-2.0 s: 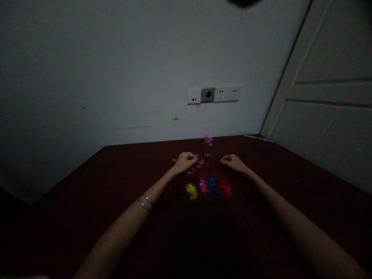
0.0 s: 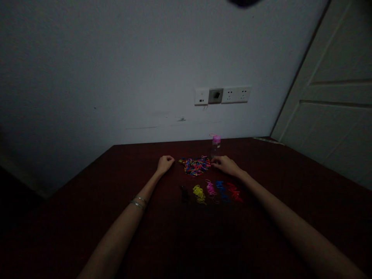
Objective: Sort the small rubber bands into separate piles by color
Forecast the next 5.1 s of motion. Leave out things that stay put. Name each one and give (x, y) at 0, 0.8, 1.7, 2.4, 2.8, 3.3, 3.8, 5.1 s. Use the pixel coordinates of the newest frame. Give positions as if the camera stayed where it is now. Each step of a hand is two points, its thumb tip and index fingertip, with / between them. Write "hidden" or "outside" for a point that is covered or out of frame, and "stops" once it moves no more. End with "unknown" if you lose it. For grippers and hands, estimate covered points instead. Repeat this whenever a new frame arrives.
black rubber band: (212, 164) (214, 159) (188, 185) hidden hidden hidden hidden hidden
yellow rubber band: (180, 160) (180, 160) (180, 160) (180, 160) (180, 160) (180, 160) (178, 159) (195, 184)
left hand: (173, 160)/(175, 161) (172, 159)/(174, 160) (172, 159)/(174, 160) (176, 161)/(177, 160) (179, 162)/(179, 161) (179, 161)/(179, 160) (177, 160)/(177, 161) (195, 183)/(195, 185)
right hand: (213, 164)/(212, 164) (216, 160)/(215, 161) (193, 184)/(191, 186) (202, 168)/(203, 170) (225, 165)/(224, 168) (227, 163)/(227, 167) stops

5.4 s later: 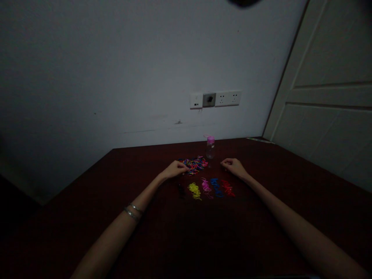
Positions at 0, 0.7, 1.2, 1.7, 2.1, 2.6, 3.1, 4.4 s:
left hand: (189, 169)/(187, 173) (168, 155)/(171, 160) (169, 156)/(171, 161) (168, 156)/(171, 161) (169, 156)/(171, 161) (169, 156)/(171, 161) (169, 157)/(171, 161) (199, 165)/(200, 163)
right hand: (222, 163)/(221, 166) (221, 165)/(220, 168) (216, 166)/(213, 164) (210, 164)/(207, 162) (210, 164)/(208, 163) (211, 165)/(209, 165) (211, 163)/(211, 164) (203, 160)/(203, 162)

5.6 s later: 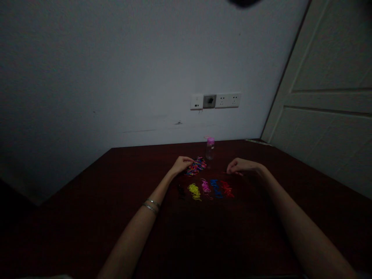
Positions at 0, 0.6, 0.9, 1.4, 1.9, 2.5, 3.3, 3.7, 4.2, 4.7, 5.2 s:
yellow rubber band: hidden hidden (178, 163) (178, 163) (177, 163) (191, 183) hidden hidden hidden hidden hidden
pink rubber band: hidden hidden hidden hidden hidden hidden hidden hidden (199, 171) (202, 170) (205, 179)
left hand: (192, 164)/(195, 162) (176, 161)/(177, 161) (176, 162)/(176, 162) (177, 164)/(178, 163) (175, 163)/(176, 163) (189, 182)/(191, 183) (173, 159)/(173, 159) (168, 160)/(170, 158) stops
right hand: (231, 173)/(229, 175) (228, 176)/(225, 177) (225, 163)/(225, 164) (225, 164)/(225, 165) (225, 164)/(225, 166) (225, 164)/(225, 166) (214, 164)/(213, 165) (200, 170)/(200, 168) (199, 171)/(200, 171) (204, 171)/(203, 172) (209, 177)/(206, 178)

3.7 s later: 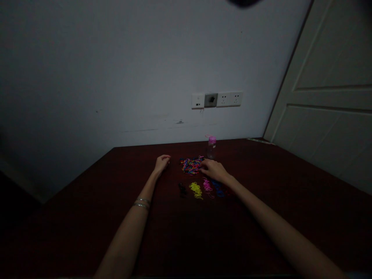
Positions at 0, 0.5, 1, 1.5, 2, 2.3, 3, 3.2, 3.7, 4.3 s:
pink rubber band: hidden (200, 170) (203, 169) (206, 178) hidden hidden hidden hidden hidden hidden
black rubber band: hidden hidden hidden hidden hidden hidden hidden (178, 164) (178, 161) (180, 184)
left hand: (169, 159)/(171, 157) (170, 160)/(172, 158) (169, 161)/(172, 159) (170, 160)/(172, 159) (173, 161)/(174, 161) (178, 163)/(179, 163) (178, 164)/(178, 165) (178, 164)/(178, 165) (177, 161)/(178, 162) (178, 184)/(179, 185)
right hand: (201, 169)/(201, 167) (200, 170)/(201, 170) (205, 170)/(204, 171) (209, 176)/(207, 177) (225, 161)/(227, 165) stops

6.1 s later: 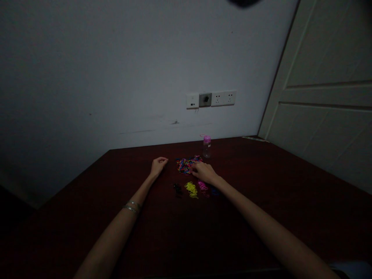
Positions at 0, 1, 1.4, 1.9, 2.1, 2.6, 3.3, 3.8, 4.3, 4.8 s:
pink rubber band: (192, 170) (198, 169) (201, 179) hidden hidden hidden hidden hidden hidden hidden
left hand: (168, 160)/(168, 161) (168, 160)/(168, 161) (168, 160)/(168, 161) (171, 166)/(171, 167) (172, 168)/(173, 168) (180, 170)/(179, 170) (181, 170)/(180, 171) (178, 170)/(179, 170) (177, 168)/(178, 169) (175, 168)/(176, 168)
right hand: (193, 172)/(192, 172) (200, 170)/(199, 172) (205, 179)/(202, 180) (209, 167)/(207, 169) (214, 165)/(213, 166) (218, 165)/(217, 165) stops

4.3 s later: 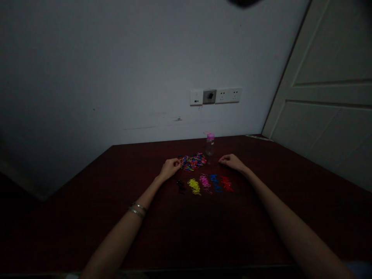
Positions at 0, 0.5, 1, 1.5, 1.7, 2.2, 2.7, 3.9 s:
black rubber band: (181, 164) (179, 164) (180, 171) (180, 179) hidden hidden hidden hidden
left hand: (180, 165)/(181, 166) (178, 164)/(179, 165) (179, 171)/(180, 172) (177, 177)/(179, 178) (178, 172)/(180, 174) (175, 164)/(176, 166) stops
right hand: (221, 162)/(219, 163) (221, 162)/(219, 163) (221, 162)/(219, 163) (221, 162)/(219, 163) (221, 162)/(219, 163) (210, 164)/(210, 163) (207, 163)/(207, 163) (207, 163)/(206, 163)

